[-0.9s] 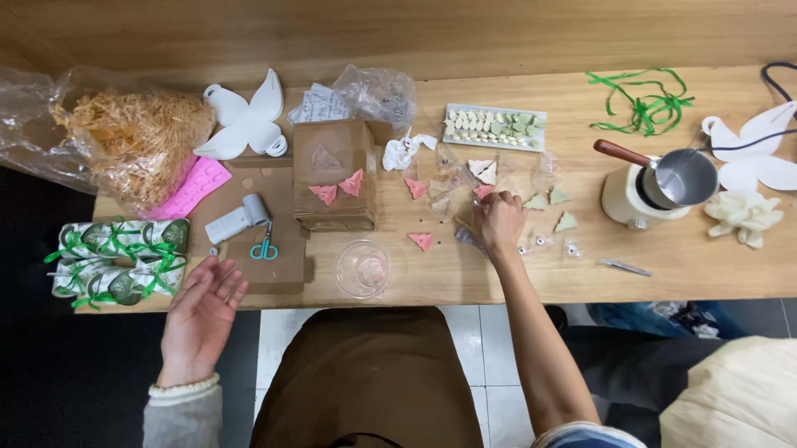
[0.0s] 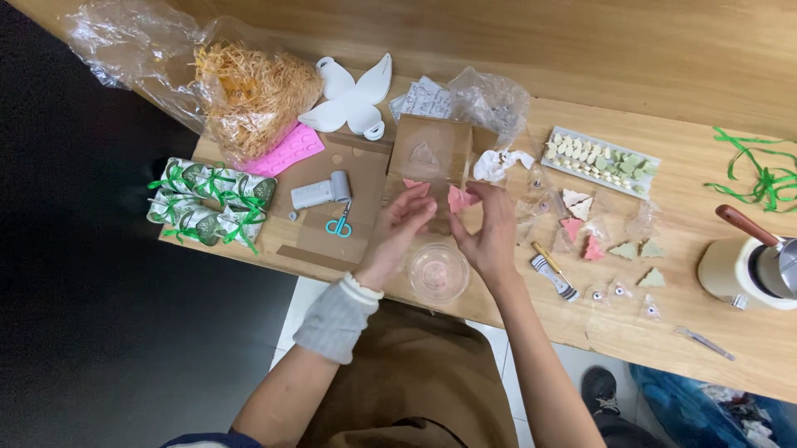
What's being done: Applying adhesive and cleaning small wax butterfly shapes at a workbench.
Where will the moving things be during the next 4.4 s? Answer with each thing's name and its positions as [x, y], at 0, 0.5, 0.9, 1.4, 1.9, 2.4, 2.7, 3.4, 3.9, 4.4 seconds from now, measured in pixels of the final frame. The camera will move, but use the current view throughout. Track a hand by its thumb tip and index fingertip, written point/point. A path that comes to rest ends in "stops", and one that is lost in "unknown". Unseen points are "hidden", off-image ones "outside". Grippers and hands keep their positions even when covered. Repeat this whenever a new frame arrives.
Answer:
pink wax butterfly: [460, 198] [455, 230] [461, 234] [448, 189] stops
white square wipe packet: [428, 98] [428, 98] [428, 98] [428, 98] [428, 98] [428, 98] [428, 98] [427, 82] [448, 181] [432, 281]
left hand: [429, 209]/[428, 190] [449, 231]/[454, 210] [440, 238]/[441, 222] [413, 265]/[422, 235] [344, 232]/[413, 227] [380, 108]/[384, 115] [414, 108]/[393, 105] [405, 113]/[392, 109] [403, 212]/[416, 202] [439, 279]/[454, 262]
right hand: [453, 215]/[469, 187] [451, 246]/[477, 218] [454, 248]/[481, 219] [441, 202]/[455, 170] [344, 299]/[333, 251] [594, 259]/[601, 251] [603, 276]/[602, 271] [559, 254]/[564, 251] [535, 232]/[538, 208] [435, 324]/[434, 287]

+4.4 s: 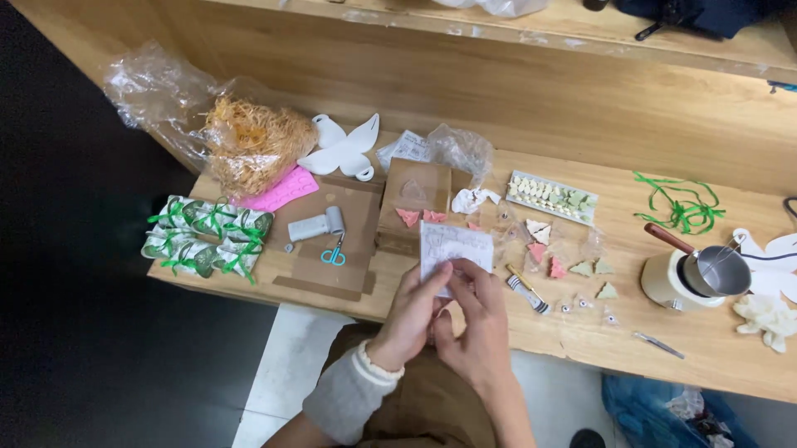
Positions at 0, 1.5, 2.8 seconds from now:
white square wipe packet: [456, 253] [442, 282] [370, 262]
left hand: [448, 274]/[457, 263] [431, 292]/[416, 250] [342, 245]/[360, 228]
right hand: [447, 309]/[447, 275] [458, 310]/[469, 314] [493, 299]/[490, 283]

